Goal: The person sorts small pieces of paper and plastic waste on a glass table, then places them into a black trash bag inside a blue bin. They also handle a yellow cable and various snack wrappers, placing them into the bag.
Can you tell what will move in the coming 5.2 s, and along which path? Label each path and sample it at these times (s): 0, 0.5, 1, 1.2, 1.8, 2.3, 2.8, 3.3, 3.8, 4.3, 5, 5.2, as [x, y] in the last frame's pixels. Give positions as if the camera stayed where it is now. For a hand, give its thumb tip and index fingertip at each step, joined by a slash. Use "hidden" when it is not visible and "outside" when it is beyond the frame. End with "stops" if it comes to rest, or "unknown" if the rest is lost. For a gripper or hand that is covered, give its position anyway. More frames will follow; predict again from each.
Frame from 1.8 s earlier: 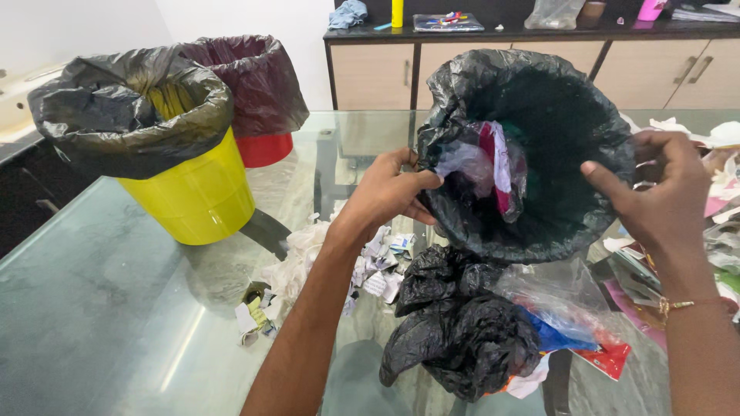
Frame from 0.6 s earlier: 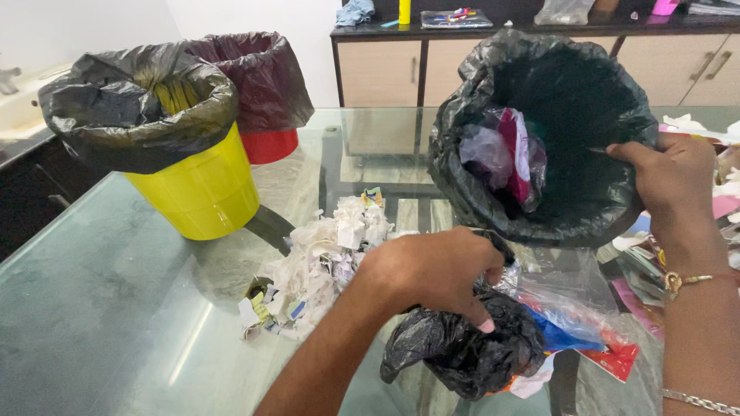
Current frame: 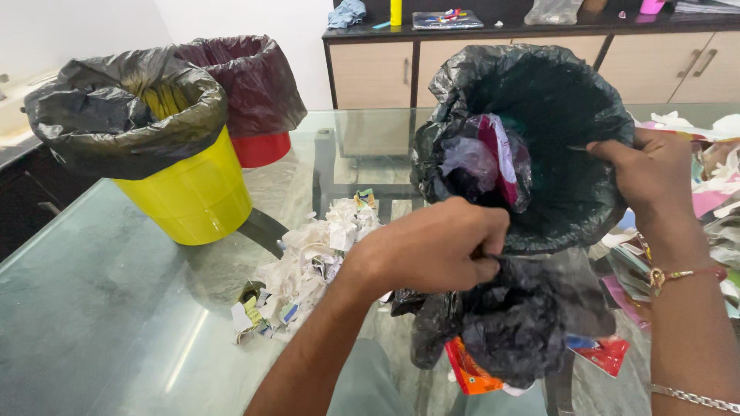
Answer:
blue bin with black liner: [524, 150] [531, 139] [519, 158] [515, 161] [513, 169] [522, 164] [524, 158] [513, 155] [516, 153] [486, 172] [438, 169] [438, 169]
crumpled black plastic bag: [497, 320] [514, 191] [523, 144] [529, 162] [538, 163] [501, 166] [491, 169] [507, 169] stops
crumpled black plastic bag: [409, 300] [409, 300] [409, 300] [409, 300] [409, 300] [409, 300] [409, 300] [409, 300] [409, 300] [409, 300] [463, 291] [485, 296]
left hand: [484, 272]/[479, 254] [442, 152]/[465, 155] [481, 180]/[470, 155] [488, 201]/[507, 177] [496, 196]/[507, 169] [494, 213]/[493, 205] [491, 208]/[487, 206] [473, 166]/[474, 154] [422, 152]/[409, 130] [412, 221]/[391, 202] [450, 305]/[452, 270] [464, 299]/[468, 262]
right hand: [594, 145]/[592, 147] [592, 147]/[588, 152] [581, 160]/[582, 164] [587, 159]/[580, 159] [580, 168]/[581, 176] [583, 173]/[590, 177] [578, 167]/[581, 170] [569, 147]/[580, 162] [570, 148]/[577, 153] [531, 198]/[547, 190] [533, 183]/[555, 175] [516, 183]/[538, 164]

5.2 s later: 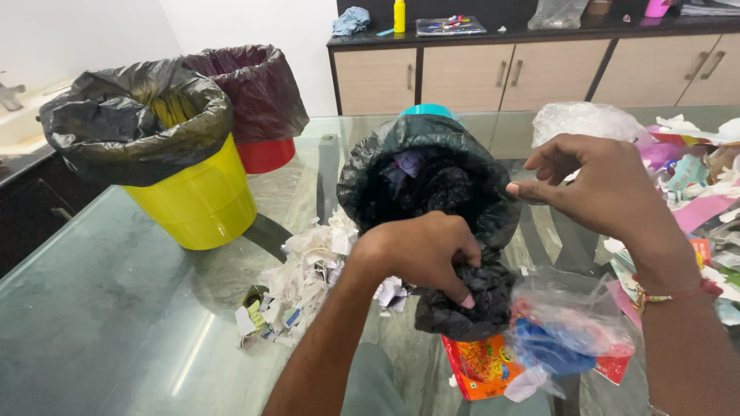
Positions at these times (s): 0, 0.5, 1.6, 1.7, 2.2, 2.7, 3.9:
blue bin with black liner: [429, 179] [429, 179] [429, 179] [429, 179] [429, 179] [424, 184] [436, 205]
crumpled black plastic bag: [468, 303] [456, 244] [459, 197] [470, 194] [461, 228] [454, 222] [458, 237]
left hand: [464, 305]/[467, 268] [433, 215]/[433, 201] [337, 122]/[355, 134] [348, 137]/[358, 137] [458, 229]/[437, 191] [435, 223]/[428, 200] [421, 229]/[422, 226]
right hand: [515, 189]/[536, 169] [497, 211]/[488, 187] [549, 192]/[536, 180] [561, 172]/[547, 158] [469, 208]/[443, 193] [483, 195]/[486, 146] [515, 241]/[522, 185]

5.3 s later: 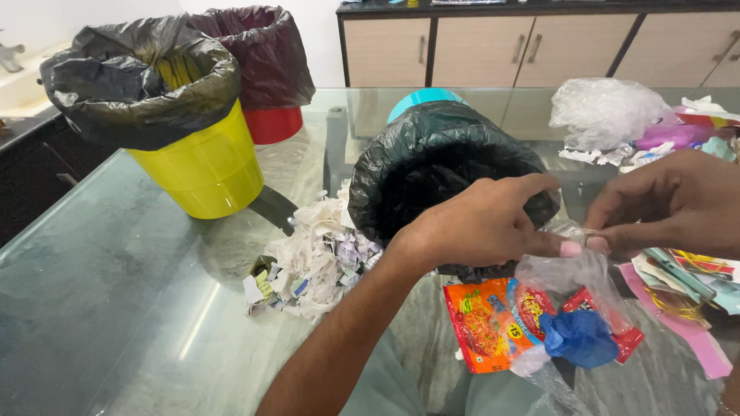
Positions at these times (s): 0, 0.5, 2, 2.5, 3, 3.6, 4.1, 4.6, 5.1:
blue bin with black liner: [445, 173] [445, 173] [457, 181] [455, 195] [453, 191] [454, 181] stops
crumpled black plastic bag: [439, 196] [439, 196] [439, 196] [447, 207] [433, 200] [440, 179] [442, 197] stops
clear plastic bag: [572, 266] [520, 207] [433, 164] stops
left hand: [573, 256]/[557, 190] [526, 197]/[531, 181] [440, 222]/[435, 184] [429, 202]/[426, 196] [474, 249]/[474, 246] [446, 226]/[444, 210] [489, 277]/[473, 251] [536, 329]/[527, 299] [539, 306]/[538, 293]
right hand: [592, 245]/[596, 239] [552, 234]/[541, 200] [528, 163]/[517, 131] [523, 184]/[511, 143] [516, 179]/[510, 143] [517, 176]/[516, 145] [571, 282]/[567, 242] [552, 282]/[554, 258] [564, 261]/[575, 241]

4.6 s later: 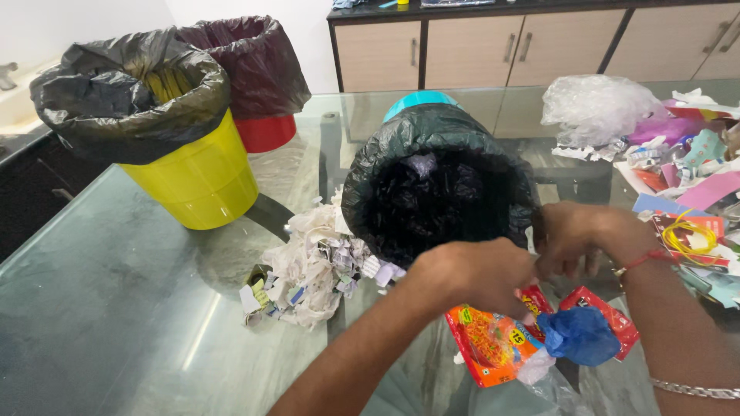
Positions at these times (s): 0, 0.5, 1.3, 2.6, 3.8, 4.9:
blue plastic piece: [578, 335] [578, 335] [570, 256] [446, 228] [446, 214] [446, 204]
small clear plastic strip: [555, 391] [555, 391] [558, 363] [413, 231] hidden hidden
left hand: [527, 326]/[518, 297] [531, 304]/[530, 291] [532, 273]/[517, 257] [431, 177]/[426, 188] [462, 237]/[473, 215] [431, 226]/[429, 207]
right hand: [544, 280]/[546, 255] [555, 258]/[565, 238] [552, 218]/[560, 228] [449, 237]/[462, 232] [442, 248]/[440, 226] [443, 217]/[439, 193]

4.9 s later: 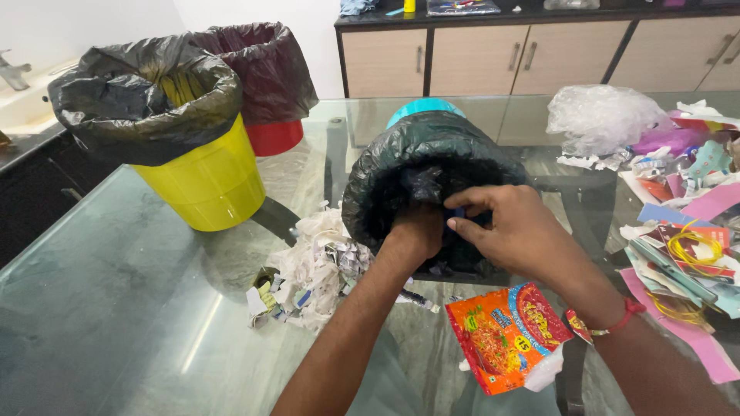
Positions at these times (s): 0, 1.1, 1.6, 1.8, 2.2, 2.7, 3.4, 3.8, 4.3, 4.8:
blue plastic piece: [458, 213] [469, 220] [432, 223] stops
orange noodle wrapper: [508, 336] [509, 351] [501, 337] [507, 308] [499, 239] [471, 213] [467, 207] [442, 195] [422, 187] [405, 207]
left hand: [438, 233]/[436, 214] [478, 237]/[469, 216] [471, 223]/[480, 215] [477, 207]/[470, 216] [504, 205]/[487, 183] [439, 189]/[436, 179] [437, 195]/[437, 188] [468, 247]/[457, 224] [422, 223]/[423, 194] [476, 234]/[464, 211]
right hand: [454, 225]/[450, 201] [487, 340]/[476, 311] [489, 308]/[495, 291] [500, 279]/[513, 269] [509, 188]/[521, 188] [514, 195]/[528, 196] [500, 207]/[514, 169] [503, 205]/[512, 168] [511, 203]/[507, 172] [520, 197]/[528, 170]

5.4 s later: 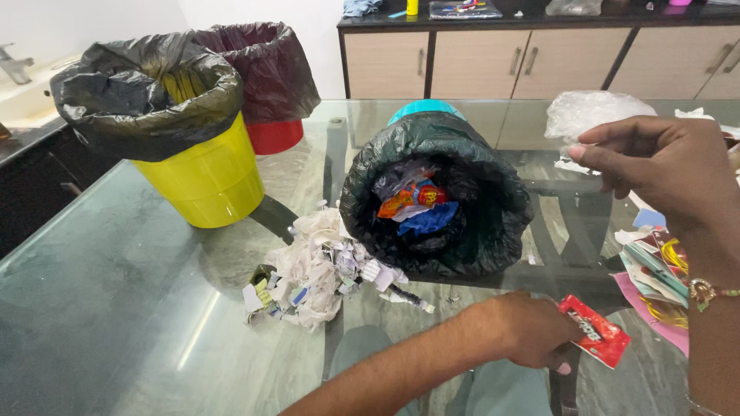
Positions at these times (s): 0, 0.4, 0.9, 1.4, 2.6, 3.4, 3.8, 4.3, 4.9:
blue bin with black liner: [437, 190] [437, 190] [437, 190] [437, 190] [437, 190] [437, 190] [437, 190] [437, 190] [452, 195]
red Boost sachet: [594, 330] [547, 316] [533, 317] [527, 317] [423, 213] [427, 207] [433, 210] [420, 205] [440, 216]
left hand: [559, 370]/[567, 346] [518, 334]/[521, 323] [510, 334]/[504, 328] [507, 330]/[503, 315] [432, 234]/[418, 209] [428, 233]/[424, 208] [430, 252]/[432, 226] [439, 244]/[425, 204] [459, 272]/[459, 263]
right hand: [577, 154]/[586, 148] [563, 171]/[571, 164] [535, 255]/[547, 254] [535, 326]/[537, 299] [485, 282]/[488, 265] [478, 293]/[478, 283] [465, 308]/[463, 297] [505, 256]/[530, 234] [518, 242]/[519, 234]

